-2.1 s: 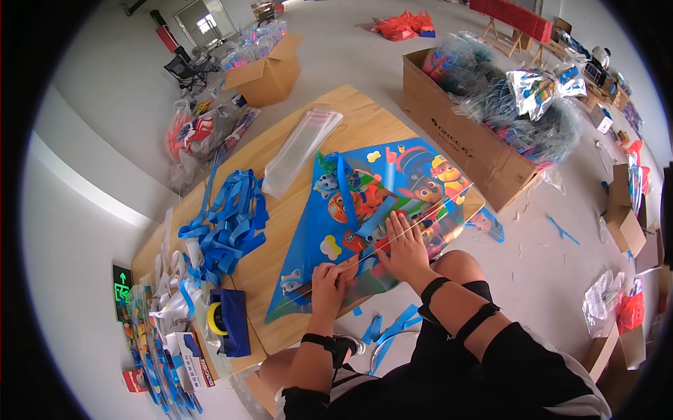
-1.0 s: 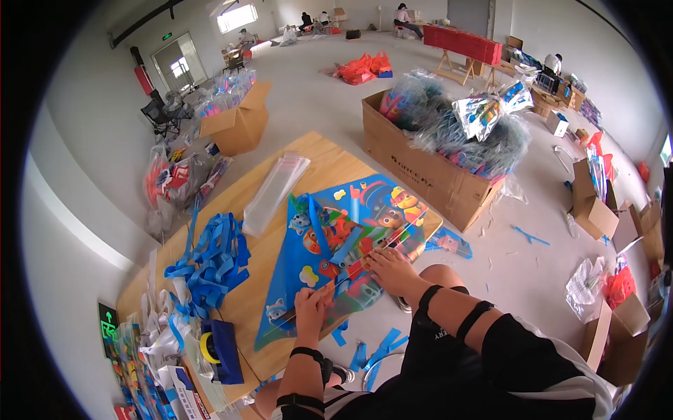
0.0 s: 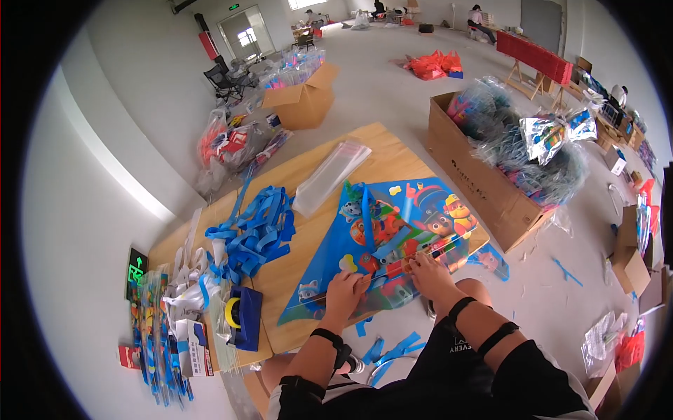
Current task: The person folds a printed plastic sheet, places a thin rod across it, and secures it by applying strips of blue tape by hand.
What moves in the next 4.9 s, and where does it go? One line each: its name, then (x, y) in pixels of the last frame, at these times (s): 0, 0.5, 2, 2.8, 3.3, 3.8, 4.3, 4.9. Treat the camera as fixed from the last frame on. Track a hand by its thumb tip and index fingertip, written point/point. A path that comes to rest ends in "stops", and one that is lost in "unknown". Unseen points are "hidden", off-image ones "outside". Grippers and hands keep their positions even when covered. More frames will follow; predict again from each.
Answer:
thin pale rod: hidden hidden hidden hidden (218, 335) (352, 301) (396, 267) (397, 267)
left hand: (360, 281)/(362, 277) (376, 262)/(379, 257) (215, 321)/(233, 334) (230, 351)/(235, 356) (238, 358)/(234, 359) (345, 315)/(346, 312) (390, 266)/(392, 270) (387, 266)/(389, 271)

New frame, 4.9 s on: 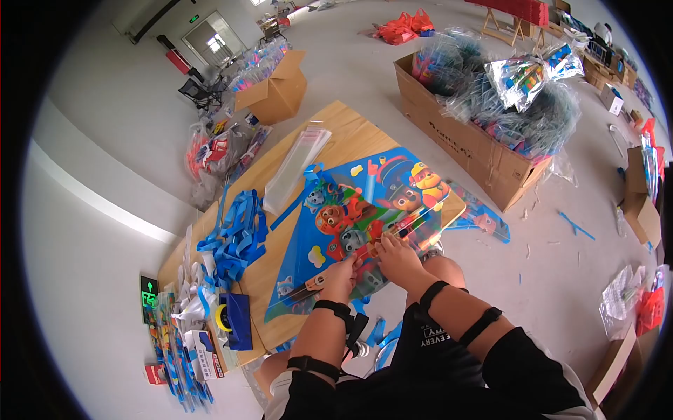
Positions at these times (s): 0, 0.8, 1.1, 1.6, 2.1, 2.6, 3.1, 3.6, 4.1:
left hand: (355, 252)/(357, 257) (356, 251)/(355, 264) (359, 249)/(353, 270) (354, 277)/(350, 264) (358, 279)/(354, 261) (354, 276)/(353, 265) (357, 270)/(354, 267) (357, 264)/(353, 268) (362, 269)/(357, 264)

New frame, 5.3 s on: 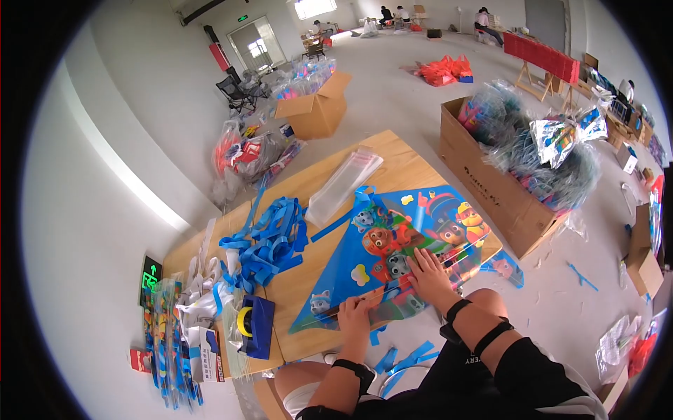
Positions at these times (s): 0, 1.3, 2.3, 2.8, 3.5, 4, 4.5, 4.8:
blue cartoon-printed plastic kite sheet: (387, 265) (389, 261) (396, 266) (400, 272) (401, 273) (392, 277) (388, 282) (388, 282)
thin pale rod: (400, 281) (410, 273) (405, 277) (405, 281) (407, 281) (397, 286) (392, 290) (398, 288)
left hand: (365, 305)/(367, 303) (346, 268)/(341, 268) (365, 286)/(364, 284) (367, 291)/(365, 288) (369, 291)/(365, 289) (365, 290)/(364, 291) (377, 294)/(369, 276) (348, 304)/(346, 293)
right hand: (409, 277)/(409, 258) (409, 277)/(409, 257) (404, 281)/(410, 258) (409, 281)/(416, 265) (410, 285)/(407, 273) (402, 294)/(398, 271) stops

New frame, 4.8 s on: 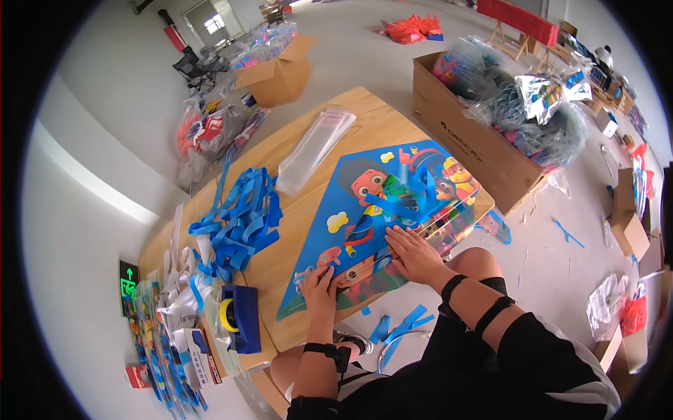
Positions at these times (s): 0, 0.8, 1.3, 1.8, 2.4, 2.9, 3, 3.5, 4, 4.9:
blue cartoon-printed plastic kite sheet: (376, 250) (390, 237) (407, 231) stops
thin pale rod: (389, 256) (407, 240) (414, 234) stops
blue ribbon tail: (412, 197) (412, 197) (428, 184) (447, 179) (445, 178) (450, 172) (449, 172) (436, 160) (430, 165) (443, 166)
left hand: (336, 279)/(332, 267) (396, 231)/(397, 225) (425, 218)/(421, 205) (448, 168)/(451, 166) (439, 194)/(436, 198) (451, 201)/(450, 196) (450, 195)/(448, 191) (412, 138)/(404, 134) (425, 189)/(427, 182) (443, 171)/(442, 168)
right hand: (395, 260)/(388, 235) (394, 262)/(388, 238) (393, 269)/(388, 236) (388, 266)/(387, 249) (390, 266)/(388, 240) (393, 266)/(383, 245) (390, 267)/(381, 248) (391, 266)/(390, 246) (390, 268)/(388, 237) (391, 264)/(388, 235)

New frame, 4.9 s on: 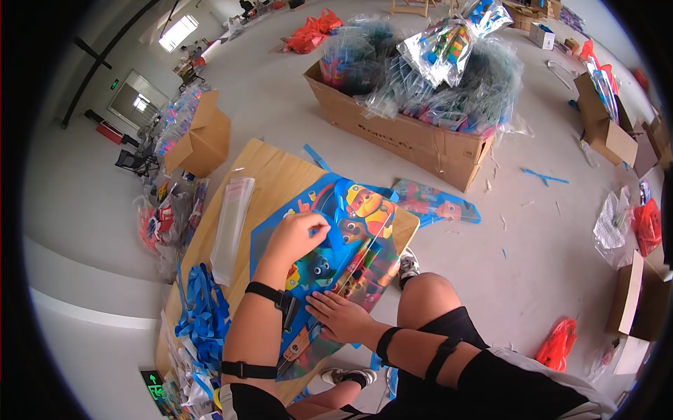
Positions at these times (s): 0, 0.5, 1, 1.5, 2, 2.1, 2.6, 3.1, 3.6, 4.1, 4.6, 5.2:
blue cartoon-printed plastic kite sheet: (328, 287) (331, 285) (331, 285) (328, 287) (317, 302) (312, 304) (314, 307) (313, 296) (329, 283) (328, 282) (318, 298) (316, 310)
thin pale rod: (341, 290) (343, 287) (342, 288) (341, 288) (330, 303) (324, 304) (324, 311) (327, 299) hidden hidden hidden (318, 320)
blue ribbon tail: (331, 215) (324, 217) (312, 207) (325, 195) (325, 195) (325, 195) (325, 195) (325, 195) (330, 196) (321, 191) (263, 238) (289, 308)
left hand: (326, 228)/(323, 225) (324, 238)/(313, 236) (296, 191)/(294, 190) (287, 252)/(289, 238) (315, 331)/(303, 312) (315, 332)/(302, 312) (315, 331)/(302, 313) (305, 310)/(297, 295) (346, 234)/(326, 230) (330, 212)/(308, 193) (230, 246)/(214, 233) (260, 331)/(251, 326)
right hand: (323, 330)/(308, 305) (325, 332)/(317, 312) (323, 331)/(308, 306) (324, 331)/(308, 307) (323, 328)/(308, 305) (323, 328)/(307, 305) (335, 298)/(328, 267) (337, 299)/(332, 267) (355, 300)/(332, 267) (342, 297)/(331, 266) stops

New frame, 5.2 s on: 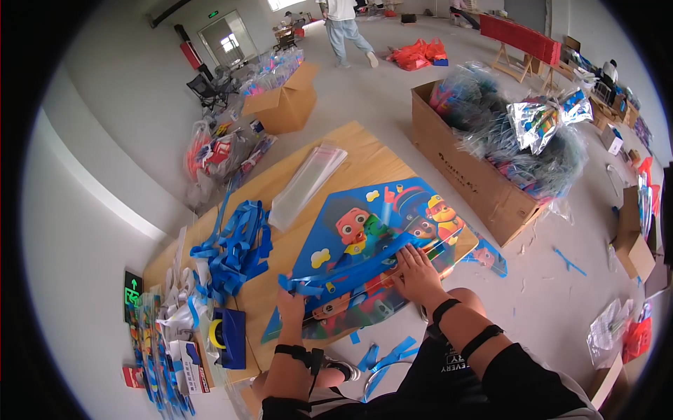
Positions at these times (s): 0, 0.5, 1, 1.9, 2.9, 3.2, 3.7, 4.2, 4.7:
left hand: (299, 282)/(291, 274) (294, 287)/(286, 278) (294, 291)/(285, 281) (289, 291)/(281, 282) (312, 292)/(306, 273) (305, 298)/(299, 289) (301, 297)/(293, 296) (299, 296)/(295, 297) (296, 299)/(289, 295)

